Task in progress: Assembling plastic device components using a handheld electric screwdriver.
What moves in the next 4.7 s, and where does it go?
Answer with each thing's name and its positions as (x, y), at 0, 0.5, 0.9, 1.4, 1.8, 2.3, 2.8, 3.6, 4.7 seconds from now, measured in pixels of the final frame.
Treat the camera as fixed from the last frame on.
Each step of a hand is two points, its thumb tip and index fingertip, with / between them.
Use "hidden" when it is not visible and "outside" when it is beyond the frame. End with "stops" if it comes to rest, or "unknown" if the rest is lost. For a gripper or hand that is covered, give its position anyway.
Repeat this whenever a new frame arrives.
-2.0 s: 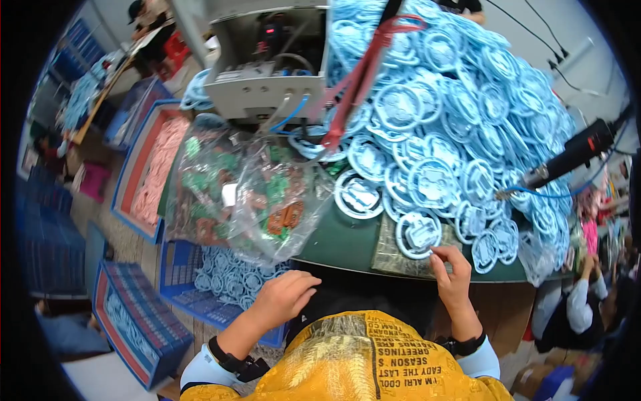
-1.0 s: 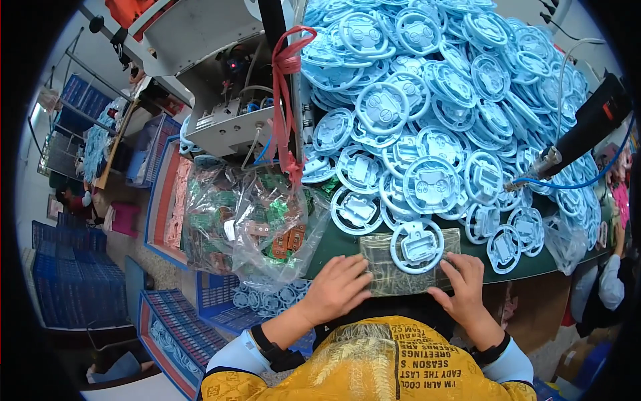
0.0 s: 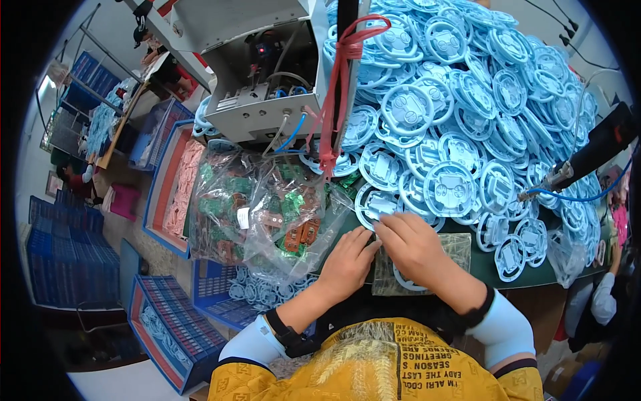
blue wheel back housing: (417, 267) (417, 267) (417, 267) (422, 266) (432, 268) (454, 253) (450, 253) (445, 257) (417, 263)
brown circuit board: hidden hidden (402, 248) (400, 241) (398, 238) (404, 251) (406, 263) (404, 261) (417, 262)
brown circuit board: hidden hidden (403, 232) (393, 229) (389, 229) (400, 239) stops
left hand: (368, 259)/(377, 240) (349, 263)/(355, 245) (368, 271)/(374, 254) (394, 255)/(399, 233) (397, 250)/(394, 231) (399, 250)/(395, 241) (395, 271)/(403, 265) (395, 271)/(400, 263) (413, 266)/(421, 259)
right hand: (384, 244)/(380, 226) (351, 186)/(354, 186) (407, 243)/(402, 243) (425, 302)/(426, 269) (431, 301)/(439, 272) (471, 269)/(465, 260) (467, 268)/(473, 258) (466, 278)/(475, 254) (435, 285)/(434, 272)

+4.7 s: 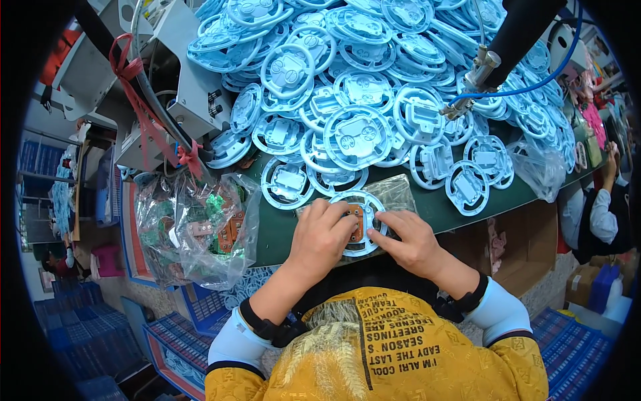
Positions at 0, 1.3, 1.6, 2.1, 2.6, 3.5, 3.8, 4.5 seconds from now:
blue wheel back housing: (356, 224) (344, 220) stops
clear plastic bag of blue rods: (538, 168) (538, 166) (538, 166) (538, 166) (538, 166) (528, 169) (522, 180) (509, 171)
blue wheel back housing: (467, 187) (467, 187) (471, 185) (465, 114) (494, 172) stops
blue wheel back housing: (487, 160) (487, 160) (487, 160) (501, 117) (514, 137) stops
left hand: (350, 229)/(353, 219) (345, 258)/(344, 216) stops
right hand: (385, 242)/(374, 229) (510, 182)/(514, 179) (471, 196)/(499, 164) (438, 129)/(465, 96) (493, 178)/(515, 162) (498, 161)/(499, 163) (485, 175)/(488, 177) (500, 115)/(535, 97)

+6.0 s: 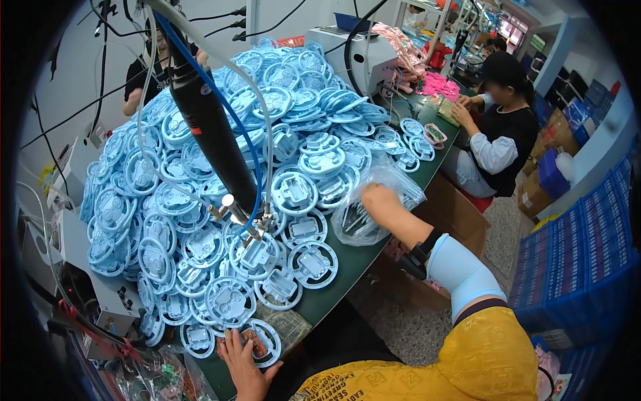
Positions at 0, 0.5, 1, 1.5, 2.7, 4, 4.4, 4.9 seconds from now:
clear plastic bag of blue rods: (373, 208) (383, 202) stops
blue wheel back housing: (314, 265) (314, 265) (314, 265) (314, 265) (314, 265) (292, 268) (285, 230) (289, 258)
blue wheel back housing: (278, 288) (278, 288) (278, 288) (278, 288) (278, 288) (269, 299) (249, 257) (249, 257)
right hand: (368, 201)/(369, 200) (384, 190)/(384, 188) (372, 182)/(372, 174) (379, 174)/(380, 162) (373, 209)/(371, 203) (289, 317)/(262, 286) (263, 277)/(240, 254) (307, 284)/(293, 258)

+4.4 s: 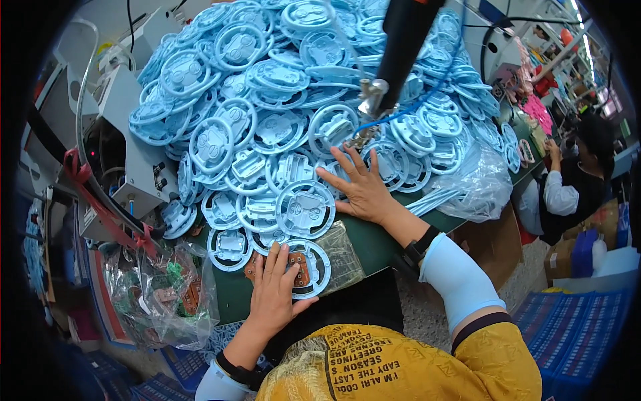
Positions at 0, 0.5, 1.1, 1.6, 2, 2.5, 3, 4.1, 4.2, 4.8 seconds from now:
clear plastic bag of blue rods: (475, 184) (475, 184) (475, 184) (475, 184) (475, 184) (475, 184) (480, 183) (459, 198) stops
bunch of thin blue rods: (433, 202) (433, 202) (421, 207) (409, 218) (404, 214) stops
thin blue rod: hidden hidden hidden hidden hidden hidden hidden (376, 254) (375, 256) (363, 256)
blue wheel back housing: (383, 167) (376, 197) stops
right hand: (330, 205)/(319, 172) (375, 232)/(378, 199) (430, 207)/(427, 195) (404, 226)/(406, 224) (409, 225)/(409, 220) (405, 234)/(406, 229) (445, 219)/(453, 204) (375, 257)/(373, 252) (371, 260)/(369, 254) (355, 261)/(351, 254)

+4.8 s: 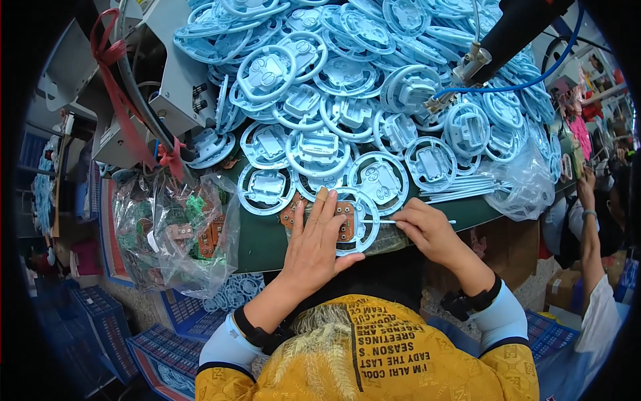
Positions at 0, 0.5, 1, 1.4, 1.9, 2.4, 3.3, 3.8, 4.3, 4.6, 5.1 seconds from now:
blue wheel back housing: (347, 222) (347, 222) (348, 223) (349, 223) (347, 224) (349, 222) (347, 222) (346, 220) (347, 223) (341, 223) (332, 224)
brown circuit board: (344, 222) (345, 222) (345, 223) (346, 223) (345, 224) (348, 221) (346, 221) (343, 219) (346, 222) (340, 221) (330, 219)
black electric screwdriver: (513, 28) (513, 28) (513, 28) (513, 28) (531, 9) (531, 85) (526, 98) (488, 76) (501, 52) (483, 45) outside
left hand: (358, 257)/(343, 219) (346, 251)/(341, 218) (347, 257)/(344, 219) (349, 255)/(346, 220) (349, 254)/(344, 218) (353, 245)/(345, 219) (346, 232)/(342, 224) (344, 231)/(341, 215) (337, 256)/(341, 231) unknown
right hand: (399, 226)/(397, 218) (395, 226)/(393, 220) (392, 228)/(391, 220) (478, 167)/(487, 154) (513, 31)/outside (485, 90)/(459, 11) (444, 123)/(453, 32) (376, 147)/(394, 54) (420, 68)/outside (397, 69)/(413, 5) (337, 73)/(390, 31)

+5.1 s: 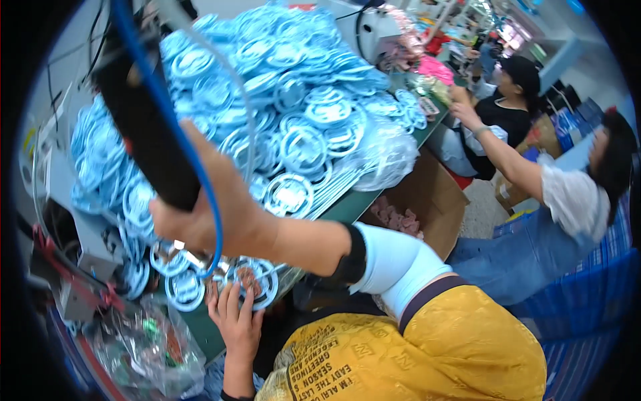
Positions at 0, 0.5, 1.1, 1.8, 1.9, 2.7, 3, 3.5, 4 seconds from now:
blue wheel back housing: (252, 284) (252, 279) (260, 272) (260, 272) (260, 272) (260, 271) (260, 270) (260, 274) (262, 276)
brown circuit board: (248, 281) (250, 279) (256, 271) (252, 269) (253, 269) (257, 269) (257, 268) (258, 274) (261, 276)
thin blue rod: (280, 267) (280, 267) (280, 267) (280, 267) (280, 267) (280, 267) (280, 267) (280, 267) (272, 251)
black electric screwdriver: (150, 130) (154, 138) (259, 144) (237, 167) (237, 163) (254, 145) (252, 155) (278, 40) (288, 45)
left hand: (261, 313)/(252, 294) (258, 308)/(250, 289) (269, 301)/(260, 289) (269, 299)/(259, 280) (270, 300)/(260, 281) (276, 297)/(261, 284) (275, 297)/(261, 281) (276, 304)/(262, 287) (260, 300)/(233, 280)
right hand: (160, 198)/(169, 159) (161, 208)/(157, 162) (210, 213)/(203, 148) (212, 243)/(195, 184) (209, 242)/(187, 180) (213, 214)/(204, 158) (216, 230)/(206, 177) (233, 69)/(252, 45) (291, 223)/(268, 221)

